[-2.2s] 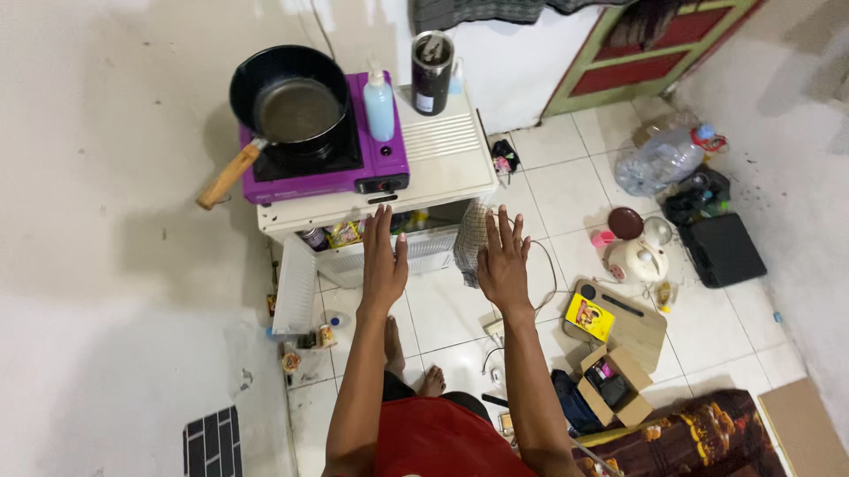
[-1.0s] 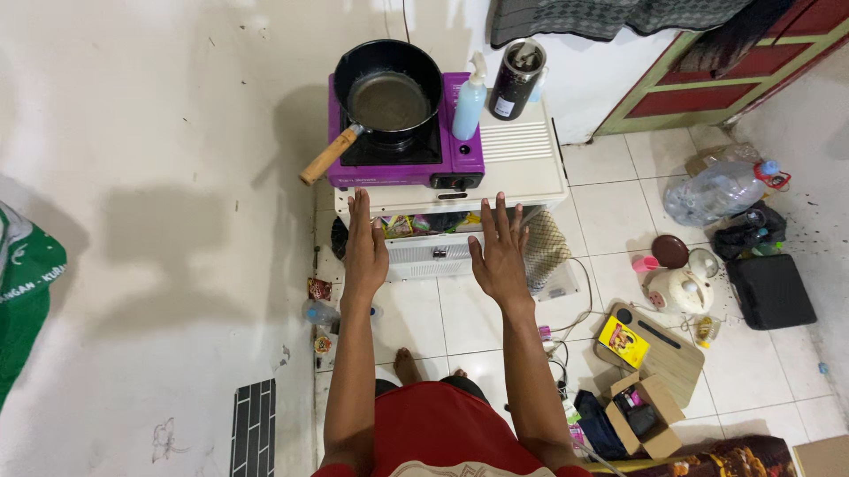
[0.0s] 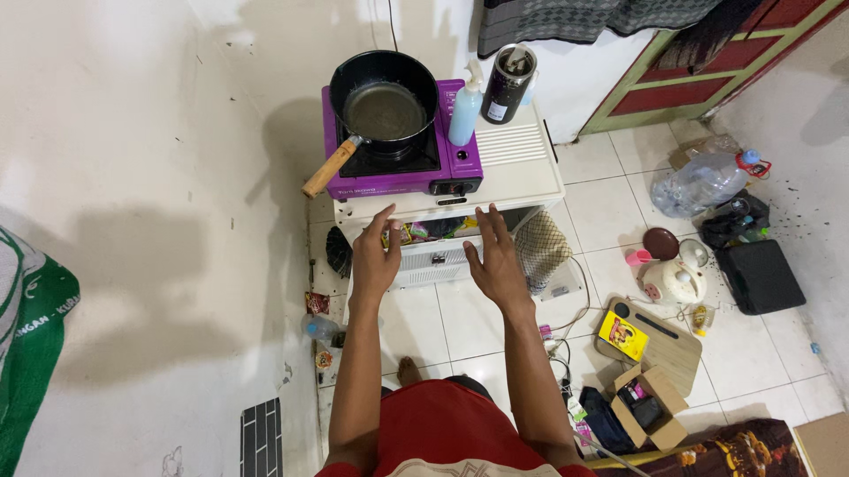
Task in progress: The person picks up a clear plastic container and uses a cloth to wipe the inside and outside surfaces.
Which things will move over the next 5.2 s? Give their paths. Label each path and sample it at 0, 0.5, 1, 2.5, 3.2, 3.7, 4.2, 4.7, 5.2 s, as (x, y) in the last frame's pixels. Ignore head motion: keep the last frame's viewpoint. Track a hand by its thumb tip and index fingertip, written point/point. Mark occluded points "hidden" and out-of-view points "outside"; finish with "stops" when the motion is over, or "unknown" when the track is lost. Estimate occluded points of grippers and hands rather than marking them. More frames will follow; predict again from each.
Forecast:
left hand: (397, 225)/(394, 205) (439, 189)/(437, 201) (479, 102)/(473, 112) (332, 145)/(323, 140) (361, 227)/(353, 225) (380, 240)/(375, 235) (399, 217)/(390, 217) (425, 205)/(421, 203) (462, 139)/(460, 133)
right hand: (465, 243)/(480, 208) (403, 314)/(436, 213) (429, 175)/(475, 113) (401, 153)/(402, 132) (417, 263)/(419, 249) (449, 274)/(452, 262) (455, 264)/(459, 249) (456, 226)/(464, 216) (458, 143)/(461, 148)

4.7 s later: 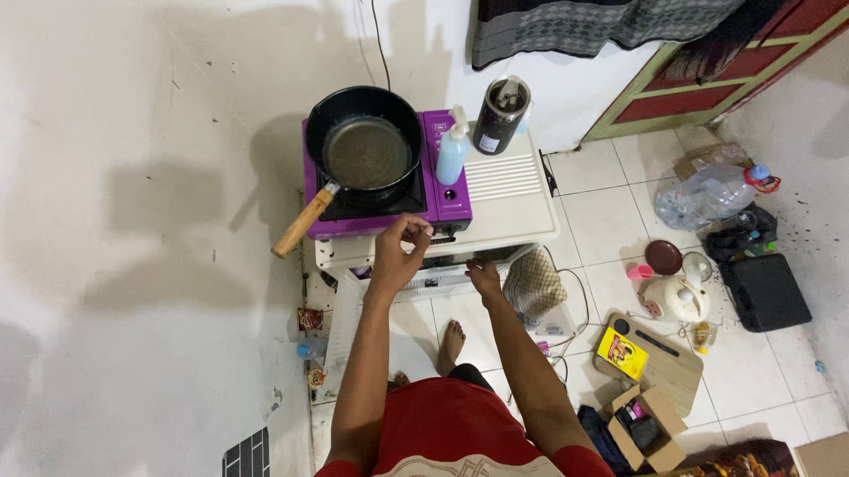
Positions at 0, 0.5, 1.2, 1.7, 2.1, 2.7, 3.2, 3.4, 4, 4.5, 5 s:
clear plastic container: hidden hidden hidden hidden hidden (458, 203) (482, 217) (492, 219) (444, 160) (448, 156) (489, 137)
light blue pump bottle: (451, 154) (451, 154) (451, 154) (451, 154) (451, 154) (451, 154) (451, 154) (451, 154) (451, 154) (483, 128) (540, 225)
left hand: (431, 229)/(427, 227) (467, 166)/(465, 161) (446, 126)/(445, 121) (440, 125)/(438, 121) (439, 125)/(438, 121) (449, 149)/(446, 144) (457, 202)/(443, 208) (463, 207)/(467, 205) (407, 169)/(402, 164) (426, 182)/(429, 182) (469, 168)/(477, 175)
right hand: (461, 249)/(469, 239) (464, 169)/(466, 173) (463, 125)/(470, 126) (462, 129)/(469, 129) (462, 136)/(469, 135) (470, 189)/(467, 186) (517, 214)/(513, 216) (529, 210)/(524, 212) (474, 149)/(490, 111) (472, 138)/(502, 100) (525, 222)/(529, 173)

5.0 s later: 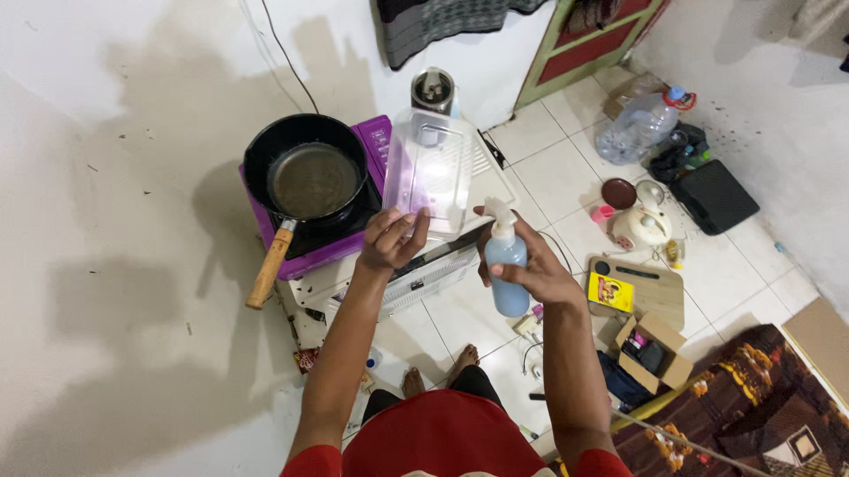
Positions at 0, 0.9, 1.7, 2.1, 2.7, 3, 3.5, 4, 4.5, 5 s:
clear plastic container: (428, 172) (410, 263) (392, 243) (399, 251) (425, 268) (446, 277) (531, 261) (635, 267) (764, 349) (796, 452)
light blue pump bottle: (507, 269) (456, 182) (422, 168) (427, 189) (429, 204) (429, 204) (429, 204) (429, 204) (429, 204) hidden
black and cream checkered cloth: (476, 198) (476, 198) (476, 198) (476, 198) (476, 198) (476, 198) (553, 283) (770, 382) outside outside
left hand: (416, 209)/(427, 216) (369, 263)/(364, 249) (344, 233)/(350, 239) (347, 232)/(359, 239) (378, 243)/(386, 250) (410, 260)/(408, 247) (502, 248)/(499, 245) (606, 273)/(594, 262) (743, 346)/(742, 327) (792, 457)/(830, 459)
right hand: (491, 272)/(481, 211) (444, 192)/(465, 154) (409, 179)/(424, 145) (414, 200)/(427, 167) (428, 221)/(434, 179) (516, 231)/(517, 228) (564, 269)/(563, 261) (730, 384)/(759, 368) outside outside

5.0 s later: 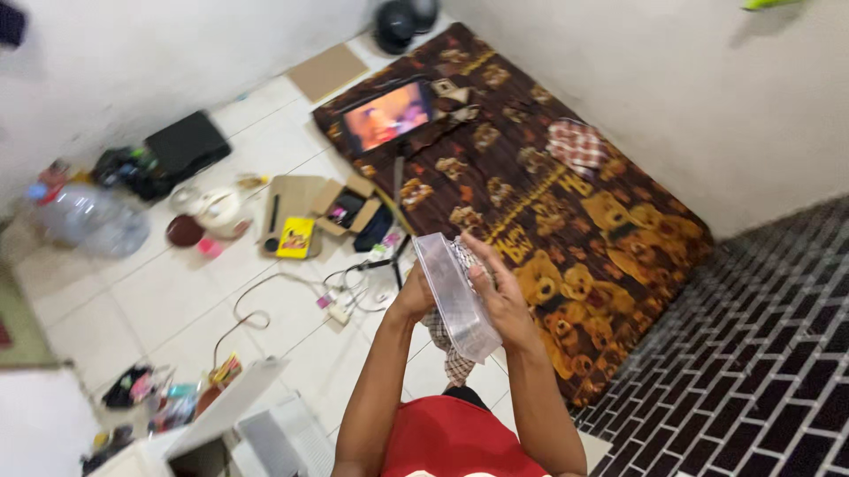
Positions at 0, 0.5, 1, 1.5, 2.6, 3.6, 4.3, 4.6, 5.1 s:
clear plastic container: (455, 294) (509, 282) (522, 276) (499, 258) (545, 281) (568, 287) (552, 287) (557, 293) (556, 272)
black and cream checkered cloth: (454, 338) (543, 258) (588, 266) (531, 287) (484, 319) (518, 307) (546, 299) (527, 303) (515, 284)
left hand: (460, 277)/(457, 251) (528, 259)/(516, 228) (496, 209)/(557, 242) (497, 230)/(531, 230) (532, 261)/(567, 261) (553, 275)/(553, 300) (534, 256)/(582, 284) (530, 265)/(568, 288) (520, 252)/(567, 268)
right hand: (476, 264)/(471, 236) (540, 272)/(540, 257) (559, 281)/(589, 264) (559, 304)/(582, 303) (521, 312)/(532, 294) (569, 319)/(599, 315) (532, 301)/(601, 293) (527, 306)/(584, 294) (505, 300)/(550, 290)

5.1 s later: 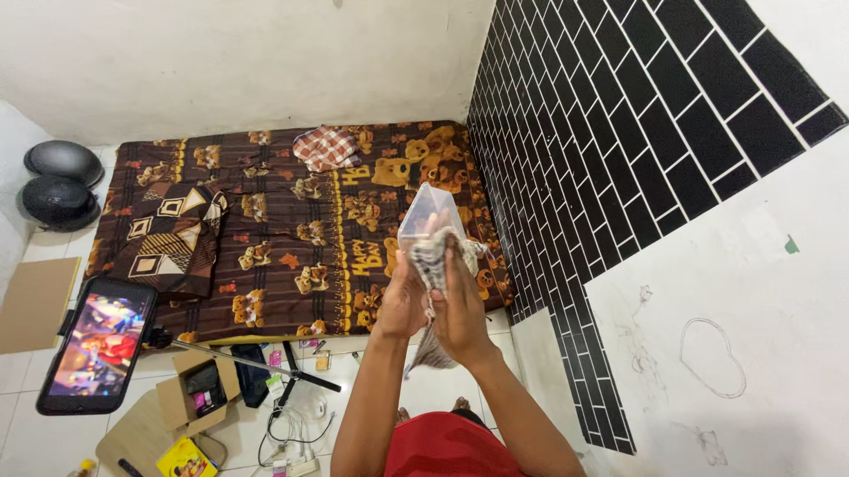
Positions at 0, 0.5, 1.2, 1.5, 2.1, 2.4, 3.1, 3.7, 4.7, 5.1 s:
clear plastic container: (430, 235) (440, 252) (434, 249) (425, 238) (433, 249) (430, 240) (435, 248) (435, 251) (439, 263) (439, 248)
black and cream checkered cloth: (438, 272) (453, 246) (445, 269) (439, 268) (445, 259) (455, 268) (451, 251) (453, 258) (463, 267) (460, 271)
left hand: (398, 251)/(431, 224) (419, 257)/(454, 242) (399, 249)/(440, 230) (387, 250)/(418, 225) (396, 246)/(443, 231) (398, 244)/(431, 231) (402, 254)/(435, 233) (408, 248)/(450, 238) (403, 256)/(446, 234) (394, 260)/(436, 230)
right hand: (433, 288)/(444, 248) (437, 267)/(447, 224) (441, 280)/(458, 222) (427, 282)/(428, 240) (440, 276)/(456, 223) (427, 281)/(427, 243) (426, 274)/(432, 227) (448, 274)/(468, 220) (463, 278)/(479, 227) (440, 277)/(454, 233)

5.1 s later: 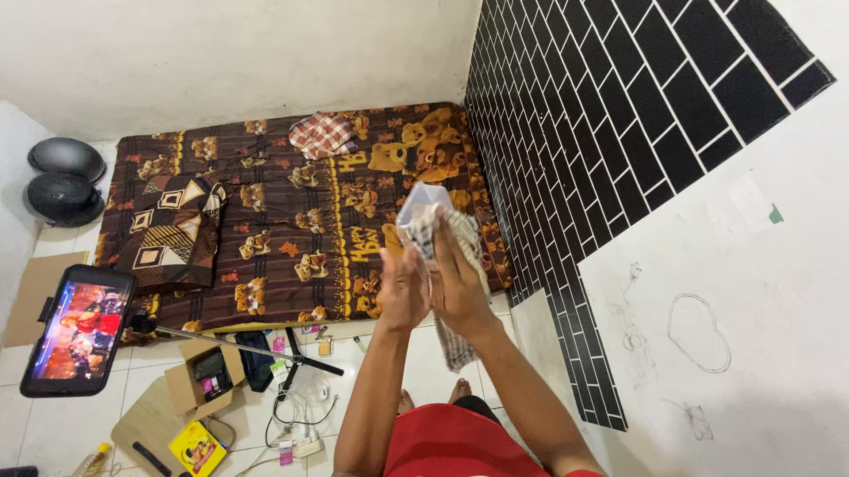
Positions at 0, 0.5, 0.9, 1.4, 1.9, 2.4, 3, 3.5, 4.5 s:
clear plastic container: (426, 236) (432, 236) (410, 236) (419, 240) (397, 226) (407, 238) (397, 233) (415, 233) (409, 235)
black and cream checkered cloth: (447, 258) (431, 247) (428, 252) (433, 262) (419, 251) (423, 250) (426, 270) (431, 242) (437, 264)
left hand: (381, 249)/(423, 218) (383, 257)/(449, 238) (357, 255)/(420, 220) (399, 246)/(427, 219) (374, 244)/(391, 212) (388, 244)/(419, 216) (364, 238)/(388, 204) (382, 245)/(418, 220) (371, 245)/(396, 210)
right hand: (427, 265)/(439, 220) (436, 253)/(437, 215) (416, 276)/(406, 244) (444, 258)/(444, 210) (403, 276)/(406, 222) (427, 236)/(436, 186) (423, 274)/(426, 229) (414, 269)/(425, 215) (415, 290)/(415, 247)

